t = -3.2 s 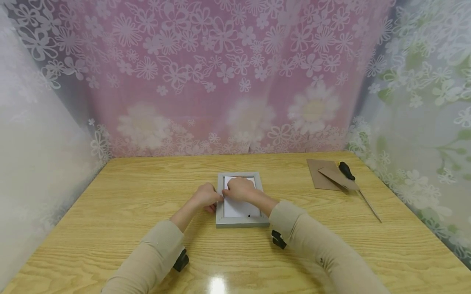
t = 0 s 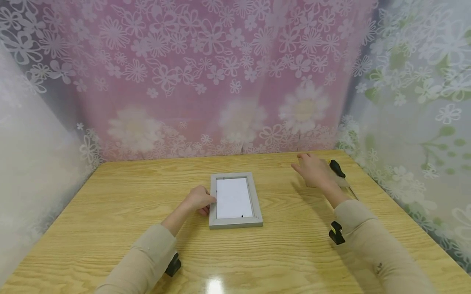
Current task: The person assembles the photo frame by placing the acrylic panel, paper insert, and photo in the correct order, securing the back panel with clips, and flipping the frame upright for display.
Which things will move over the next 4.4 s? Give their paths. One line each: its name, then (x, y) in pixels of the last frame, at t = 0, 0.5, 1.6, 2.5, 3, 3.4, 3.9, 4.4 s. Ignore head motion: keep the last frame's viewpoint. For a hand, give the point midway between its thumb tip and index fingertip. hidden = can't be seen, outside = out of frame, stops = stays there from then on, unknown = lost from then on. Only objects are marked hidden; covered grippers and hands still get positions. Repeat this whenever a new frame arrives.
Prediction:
brown back panel with stand: (317, 174) (317, 174) (316, 172) (312, 175) (309, 177) (309, 177) (308, 177) (305, 178)
right hand: (298, 160) (310, 161) (315, 173) (312, 174) (316, 173) (321, 172) (321, 175) (318, 177)

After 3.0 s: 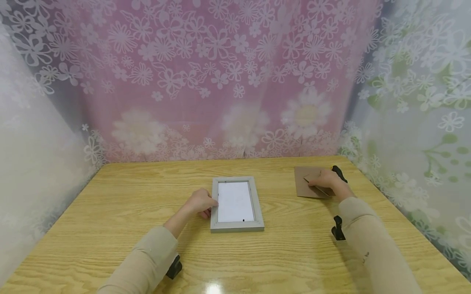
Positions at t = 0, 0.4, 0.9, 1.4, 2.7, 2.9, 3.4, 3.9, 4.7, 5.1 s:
brown back panel with stand: (311, 182) (311, 181) (310, 181) (307, 183) (299, 178) (293, 178) (282, 177) (267, 181) (250, 192) (246, 193)
right hand: (318, 178) (323, 176) (323, 180) (320, 182) (317, 176) (312, 176) (300, 176) (287, 181) (269, 187) (265, 188)

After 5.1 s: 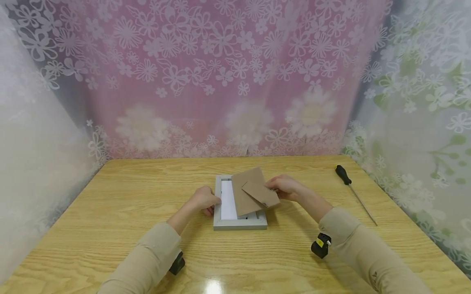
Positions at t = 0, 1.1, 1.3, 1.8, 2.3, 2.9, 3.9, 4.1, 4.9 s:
brown back panel with stand: (249, 192) (245, 195) (244, 196) (243, 197) (243, 197) (241, 197) stops
right hand: (269, 187) (264, 191) (263, 191) (261, 194) stops

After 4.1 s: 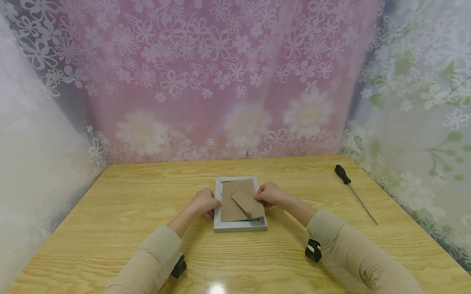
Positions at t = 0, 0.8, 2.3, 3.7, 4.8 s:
right hand: (259, 199) (259, 198) (260, 199) (262, 198) (324, 177)

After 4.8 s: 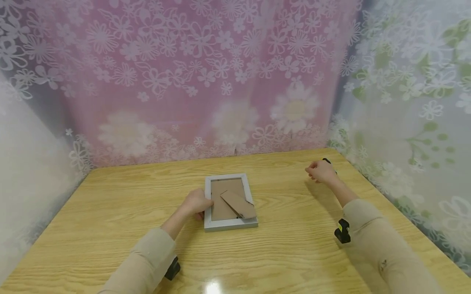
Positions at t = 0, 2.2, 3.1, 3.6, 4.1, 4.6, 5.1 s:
screwdriver with black and yellow handle: (339, 179) hidden (326, 175) (319, 173) (312, 176) (307, 178) (303, 183)
left hand: (214, 204) (214, 204) (213, 203) (213, 203) (214, 205) (213, 205) (207, 197)

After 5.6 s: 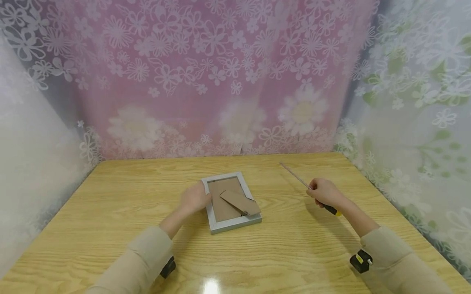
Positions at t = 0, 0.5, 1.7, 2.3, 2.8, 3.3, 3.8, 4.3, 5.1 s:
gray photo frame: (230, 201) (230, 201) (230, 204) (229, 208) stops
brown back panel with stand: (229, 198) (231, 199) (230, 203) (229, 206) stops
screwdriver with black and yellow handle: (308, 188) (284, 202) (272, 202) (270, 196) (267, 190) (282, 189) (299, 198) (301, 213) (299, 216)
left hand: (212, 192) (218, 180) (207, 194) (206, 203) (205, 206) (207, 209) (214, 207) (213, 215) (213, 216)
right hand: (311, 193) (281, 207) (270, 205) (270, 201) (269, 196) (284, 192) (309, 206) (312, 218) (307, 222)

